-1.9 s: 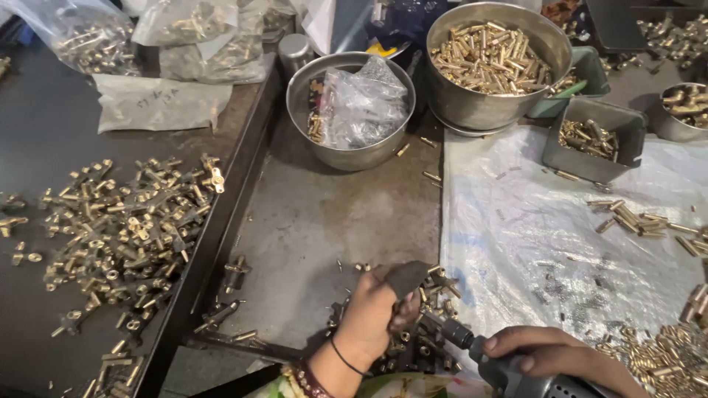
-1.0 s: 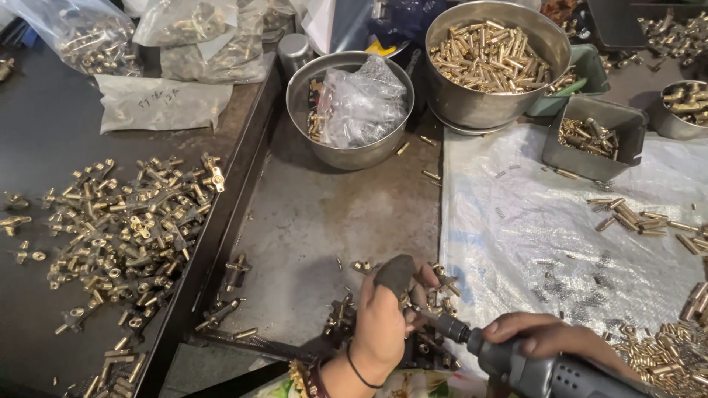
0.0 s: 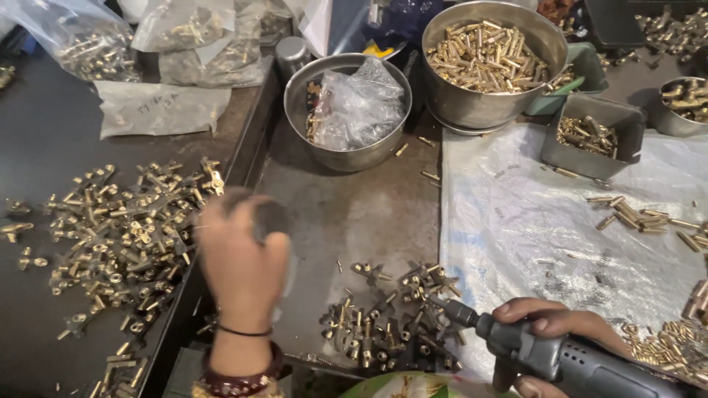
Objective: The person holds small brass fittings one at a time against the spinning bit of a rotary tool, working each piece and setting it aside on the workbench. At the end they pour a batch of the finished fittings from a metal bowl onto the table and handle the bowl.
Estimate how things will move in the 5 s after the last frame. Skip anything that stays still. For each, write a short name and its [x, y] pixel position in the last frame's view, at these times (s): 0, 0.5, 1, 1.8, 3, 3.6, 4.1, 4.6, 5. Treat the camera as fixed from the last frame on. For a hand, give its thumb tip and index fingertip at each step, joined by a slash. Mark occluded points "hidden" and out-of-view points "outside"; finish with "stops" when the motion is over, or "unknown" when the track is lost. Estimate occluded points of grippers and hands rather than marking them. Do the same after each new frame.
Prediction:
grey rotary tool: [548, 357] [535, 369] [535, 360] [546, 361] [494, 386] [568, 353] [596, 353] [546, 368] [517, 368]
small heap of brass fittings: [393, 318] [393, 318] [393, 318] [393, 318] [393, 318] [425, 289] [415, 270] [380, 260] [380, 260]
brass fitting: hidden [376, 259] [412, 298] [417, 297] hidden hidden hidden hidden hidden
left hand: [270, 235]/[265, 203] [376, 272]/[385, 252] [414, 267]/[426, 293] [409, 269]/[430, 277] [372, 315]/[374, 272] [434, 356]/[458, 297] [425, 332]/[464, 310] [329, 264]/[327, 233] [337, 283]/[343, 260]
right hand: [516, 372]/[537, 324] [521, 377]/[507, 343] [489, 370]/[507, 328] [501, 374]/[516, 324] [489, 384]/[462, 381] [519, 360]/[546, 321] [541, 352]/[576, 316] [502, 375]/[526, 335] [504, 376]/[493, 346]

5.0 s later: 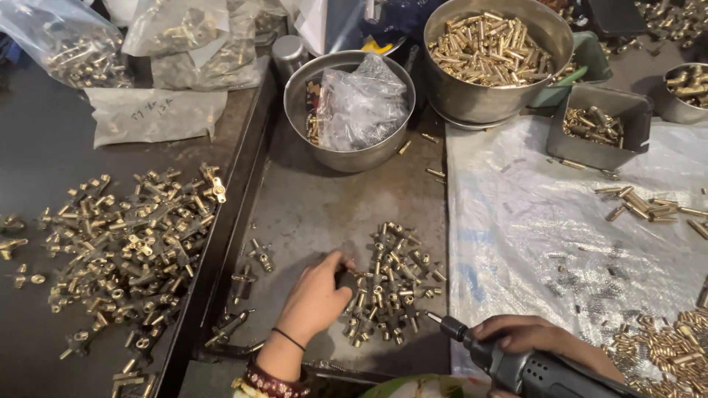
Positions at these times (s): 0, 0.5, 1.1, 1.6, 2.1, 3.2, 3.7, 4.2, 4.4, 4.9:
grey rotary tool: [531, 370] [537, 363] [534, 361] [541, 352] [530, 363] [521, 360] [540, 353] [546, 349] [545, 350] [537, 367]
brass fitting: [352, 272] [390, 296] [396, 299] [397, 304] [395, 311] hidden hidden hidden hidden hidden
brass fitting: hidden hidden hidden hidden hidden [373, 291] [400, 296] [399, 302] [399, 305] hidden
left hand: [342, 289]/[348, 265] [389, 268]/[395, 288] [386, 265]/[417, 295] [392, 271]/[417, 287] [393, 287]/[411, 295] [377, 263]/[385, 284] [401, 263]/[425, 295] [391, 264]/[422, 285] [396, 276]/[422, 282] [331, 279]/[354, 256]
right hand: [518, 379]/[505, 348] [489, 368]/[503, 326] [495, 381]/[507, 332] [500, 376]/[507, 319] [484, 385]/[495, 333] [479, 375]/[490, 325] [500, 375]/[511, 321] [507, 371]/[515, 314] [510, 371]/[518, 313] [503, 383]/[509, 334]

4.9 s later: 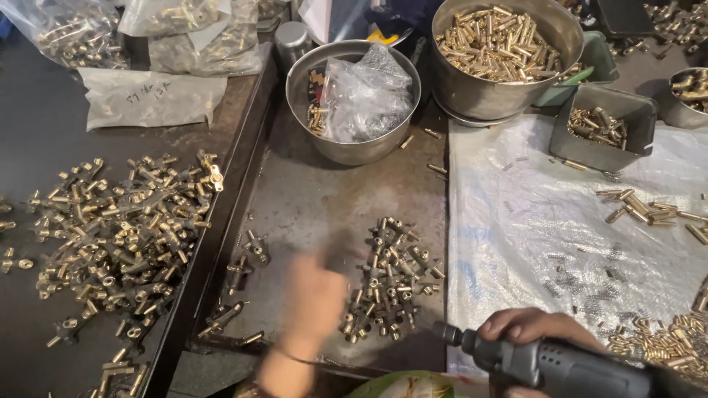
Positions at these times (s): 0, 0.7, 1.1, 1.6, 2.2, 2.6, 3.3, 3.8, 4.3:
grey rotary tool: [544, 366] [522, 387] [524, 379] [548, 346] [553, 355] [497, 375] [527, 377] [536, 376] [544, 366]
brass fitting: hidden [370, 269] [359, 253] [409, 292] [410, 299] [419, 314] hidden hidden hidden
brass fitting: hidden hidden hidden hidden hidden hidden hidden [364, 264] [416, 291]
left hand: [336, 272]/[360, 249] [370, 287]/[359, 257] [356, 273]/[369, 254] [412, 260]/[423, 287] [409, 263]/[435, 292] [440, 285]/[452, 313] [300, 297]/[297, 257] [369, 266]/[376, 252] [421, 265]/[432, 290]
right hand: [508, 382]/[516, 333] [534, 386]/[491, 367] [526, 377]/[496, 358] [507, 360]/[518, 313] [514, 375]/[524, 323] outside/[510, 396] [540, 374]/[513, 356] [545, 371]/[515, 354] [503, 373]/[516, 335]

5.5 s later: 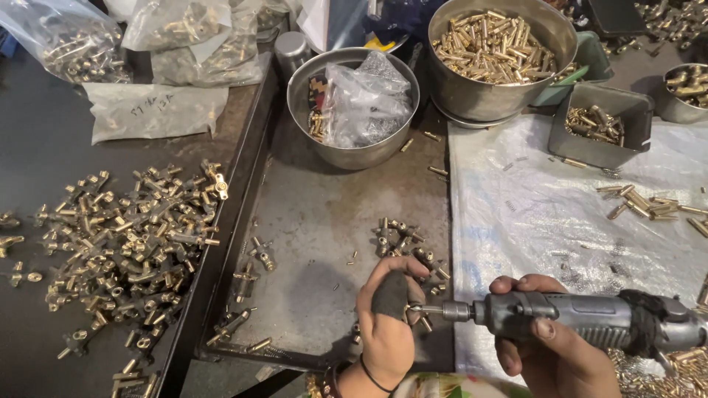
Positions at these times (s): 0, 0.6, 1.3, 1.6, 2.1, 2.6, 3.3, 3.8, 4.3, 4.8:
grey rotary tool: [564, 318] [565, 325] [517, 383] [528, 368] [556, 362] [572, 339] [543, 369] [526, 380] [558, 360] [572, 357]
brass fitting: hidden hidden [365, 216] [366, 238] [421, 287] [421, 296] hidden hidden hidden hidden
brass fitting: hidden hidden hidden hidden hidden hidden hidden [409, 221] [410, 284] [418, 290]
left hand: [392, 272]/[420, 275] [411, 284]/[434, 283] [382, 239]/[382, 218] [361, 232]/[371, 230] [413, 266]/[432, 288] [404, 266]/[425, 273] [237, 240]/[247, 212] [409, 239]/[416, 227] [410, 257]/[417, 274] [410, 252]/[442, 287]
right hand: [541, 327]/[522, 286] [539, 342]/[526, 291] [530, 387]/[492, 373] [503, 378]/[490, 348] [510, 370]/[526, 326] [535, 359]/[537, 306] [561, 361]/[522, 344] [537, 382]/[503, 366] [509, 369]/[528, 325] [534, 370]/[544, 319]

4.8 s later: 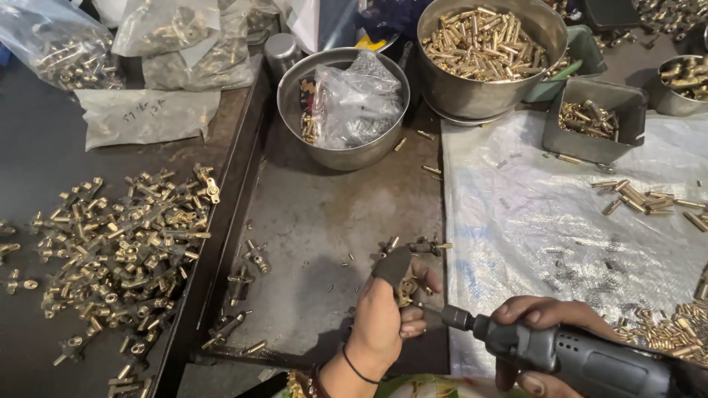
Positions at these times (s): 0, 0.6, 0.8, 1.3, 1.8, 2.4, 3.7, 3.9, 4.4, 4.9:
grey rotary tool: [559, 353] [568, 317] [570, 325] [502, 383] [505, 388] [522, 359] [535, 354] [506, 376] [500, 388] [539, 358]
brass fitting: [407, 290] [421, 302] [420, 303] hidden hidden hidden hidden hidden hidden hidden
brass fitting: hidden hidden hidden hidden [342, 237] [392, 301] hidden hidden hidden hidden
brass fitting: hidden hidden hidden hidden [392, 263] [392, 263] [392, 263] [392, 263] [404, 245] [411, 301]
left hand: [398, 253]/[430, 287] [407, 285]/[433, 273] [409, 289]/[435, 277] [352, 278]/[345, 252] [352, 243]/[354, 231] [388, 267]/[404, 298] [317, 270]/[337, 259] [229, 254]/[233, 206] [396, 257]/[398, 240] [410, 268]/[425, 290]
right hand: [522, 367]/[531, 316] [549, 330]/[529, 286] [543, 342]/[528, 292] [514, 379]/[473, 364] [512, 380]/[481, 366] [480, 370]/[494, 325] [490, 363]/[508, 318] [485, 378]/[482, 346] [497, 384]/[479, 382] [497, 370]/[509, 324]

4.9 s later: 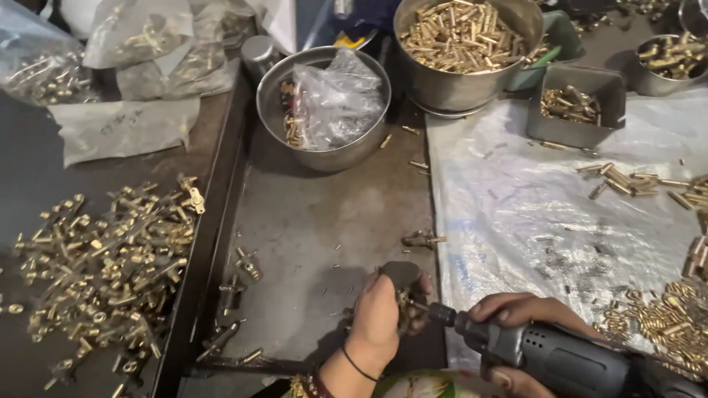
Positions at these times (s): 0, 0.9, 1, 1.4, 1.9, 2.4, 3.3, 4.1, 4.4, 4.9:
grey rotary tool: [533, 350] [525, 359] [524, 362] [526, 365] [513, 361] [497, 354] [537, 355] [533, 370] [506, 371] [537, 361]
brass fitting: [345, 325] [345, 325] [345, 325] [345, 325] [345, 325] [326, 283] [404, 296] hidden hidden hidden
brass fitting: [423, 240] [423, 240] [423, 240] [423, 240] [423, 240] [423, 240] [423, 240] [423, 240] [423, 240] [402, 238]
left hand: [403, 267]/[419, 288] [390, 270]/[415, 280] [391, 274]/[417, 282] [400, 280]/[423, 286] [201, 278]/[193, 242] [326, 294]/[331, 273] [394, 262]/[422, 288] [314, 284]/[310, 289] [350, 248]/[357, 203] [394, 250]/[407, 223]
right hand: [493, 365]/[503, 318] [512, 365]/[506, 330] [531, 356]/[502, 335] [539, 355]/[506, 345] [480, 379]/[486, 336] [465, 366]/[464, 333] [560, 344]/[518, 326] [556, 365]/[508, 352] [517, 374]/[496, 371] [566, 349]/[519, 332]

